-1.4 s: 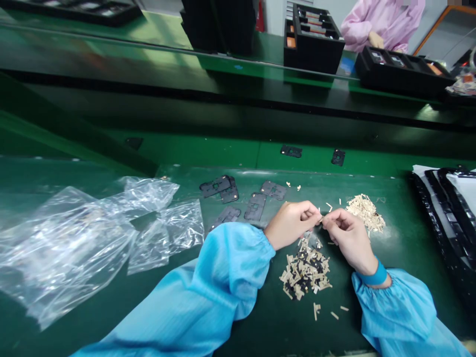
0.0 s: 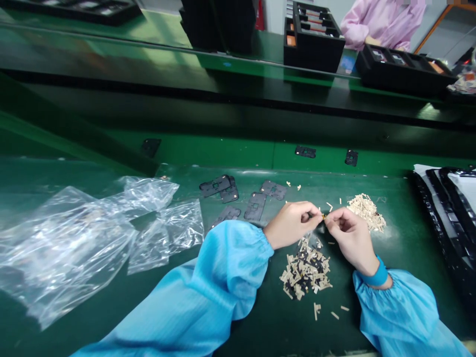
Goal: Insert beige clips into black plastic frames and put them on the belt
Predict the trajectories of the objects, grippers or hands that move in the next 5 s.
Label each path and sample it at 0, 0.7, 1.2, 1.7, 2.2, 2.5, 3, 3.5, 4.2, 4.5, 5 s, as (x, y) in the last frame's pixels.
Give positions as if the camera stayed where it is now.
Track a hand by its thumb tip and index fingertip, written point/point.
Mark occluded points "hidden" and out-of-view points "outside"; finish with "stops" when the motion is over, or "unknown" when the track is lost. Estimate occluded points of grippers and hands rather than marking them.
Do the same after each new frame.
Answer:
black plastic frame: (305, 152) (305, 152) (305, 152) (305, 152) (333, 153) (332, 159) (315, 204) (312, 210) stops
small beige and black clip: (324, 216) (325, 217) (318, 225) (321, 222) (332, 215) (333, 215) (327, 212) (320, 219) stops
left hand: (319, 217)/(320, 221) (318, 219)/(318, 221) (320, 238)/(314, 220) (320, 230)/(315, 216) (324, 154)/(326, 156) (324, 160)/(328, 160) (316, 201)/(310, 198) (316, 205)/(310, 206) (314, 207)/(310, 209) (315, 206)/(310, 207) (318, 206)/(311, 207)
right hand: (325, 221)/(327, 225) (332, 217)/(329, 223) (320, 231)/(321, 239) (326, 234)/(329, 240) (336, 216)/(336, 223) (338, 211)/(338, 219) (328, 213)/(330, 218) (322, 227)/(323, 230) stops

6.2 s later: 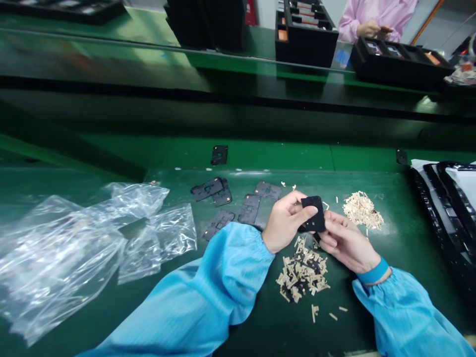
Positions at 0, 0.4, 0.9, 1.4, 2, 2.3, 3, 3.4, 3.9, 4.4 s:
black plastic frame: (312, 214) (307, 207) (309, 214) (311, 216) (307, 212) (312, 222) (309, 218) (308, 219) (352, 144) (352, 144)
left hand: (320, 209)/(307, 208) (312, 199)/(308, 190) (312, 198)/(302, 201) (310, 198)/(299, 201) (306, 197)/(297, 202) (311, 210)/(307, 210) (311, 206)/(305, 207) (313, 206)/(309, 209) (290, 184)/(298, 190) (293, 186)/(301, 193)
right hand: (323, 220)/(328, 229) (333, 209)/(333, 213) (328, 218)/(329, 216) (326, 223)/(325, 224) (322, 231)/(322, 222) (327, 218)/(323, 224) (319, 225)/(323, 211) (320, 222)/(320, 210) (326, 214)/(322, 206) (309, 237)/(310, 240)

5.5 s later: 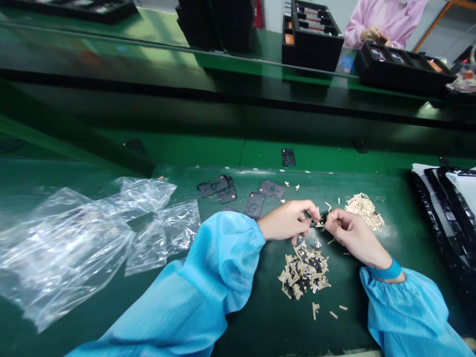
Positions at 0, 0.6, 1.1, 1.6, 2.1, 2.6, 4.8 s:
left hand: (314, 226)/(318, 222) (321, 215)/(317, 220) (318, 218)/(321, 224) (312, 209)/(315, 216) (318, 212)/(323, 214) (319, 215)/(317, 218) (205, 157)/(199, 153)
right hand: (322, 222)/(328, 229) (320, 219)/(324, 226) (324, 216)/(324, 222) (326, 216)/(328, 221) (326, 215)/(327, 222) (328, 219)/(326, 219) (328, 218)/(330, 224)

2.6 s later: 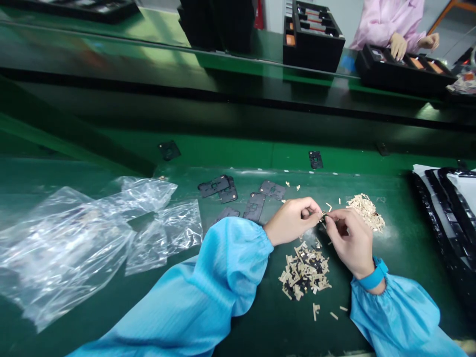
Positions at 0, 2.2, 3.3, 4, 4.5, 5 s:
black plastic frame: (170, 151) hidden (310, 210) stops
left hand: (320, 215)/(318, 218) (206, 157)/(200, 153) (317, 207)/(299, 209) (318, 209)/(300, 211) stops
right hand: (328, 219)/(327, 220) (329, 218)/(331, 225) (318, 229)/(324, 233) (319, 231)/(324, 233) (320, 231)/(324, 233) (323, 234)/(324, 233)

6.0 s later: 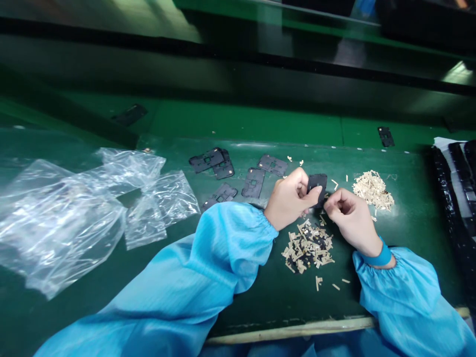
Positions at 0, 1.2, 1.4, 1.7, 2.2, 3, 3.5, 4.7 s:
black plastic frame: (316, 190) (317, 190) (323, 188) (329, 188) (329, 189) (321, 191) (322, 189) (328, 187)
small beige and black clip: (326, 196) (327, 196) (329, 196) (332, 195) (337, 194) (333, 197) (331, 200) hidden
left hand: (321, 189)/(304, 193) (324, 186)/(304, 188) (326, 185)/(305, 188) (327, 185)/(306, 189) (328, 187)/(317, 176) (319, 184)/(310, 177) (321, 183)/(310, 178) (323, 181)/(309, 181)
right hand: (327, 211)/(329, 211) (324, 203)/(330, 209) (326, 201)/(333, 210) (330, 202)/(339, 213) (343, 188)/(341, 206) (335, 199)/(335, 204) (335, 201)/(336, 206) (332, 208)/(336, 199)

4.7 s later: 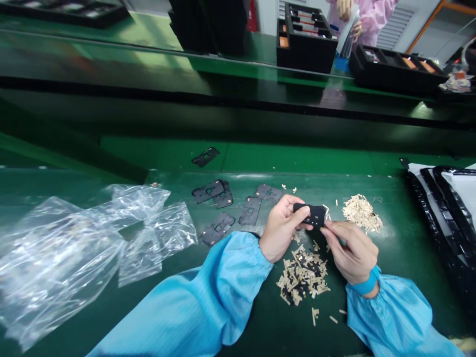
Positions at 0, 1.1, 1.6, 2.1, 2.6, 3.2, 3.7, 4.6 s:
black plastic frame: (309, 215) (329, 163) stops
left hand: (313, 207)/(302, 207) (295, 190)/(299, 196) (294, 190)/(300, 197) (294, 189)/(300, 196) (293, 189)/(299, 197) (305, 206)/(308, 211) (295, 254)/(299, 261) (310, 229)/(305, 236)
right hand: (324, 232)/(324, 223) (324, 220)/(319, 218) (305, 238)/(301, 241) (319, 219)/(316, 221) (323, 231)/(311, 235) (311, 242)/(312, 251) (311, 243)/(310, 251) (322, 218)/(323, 226)

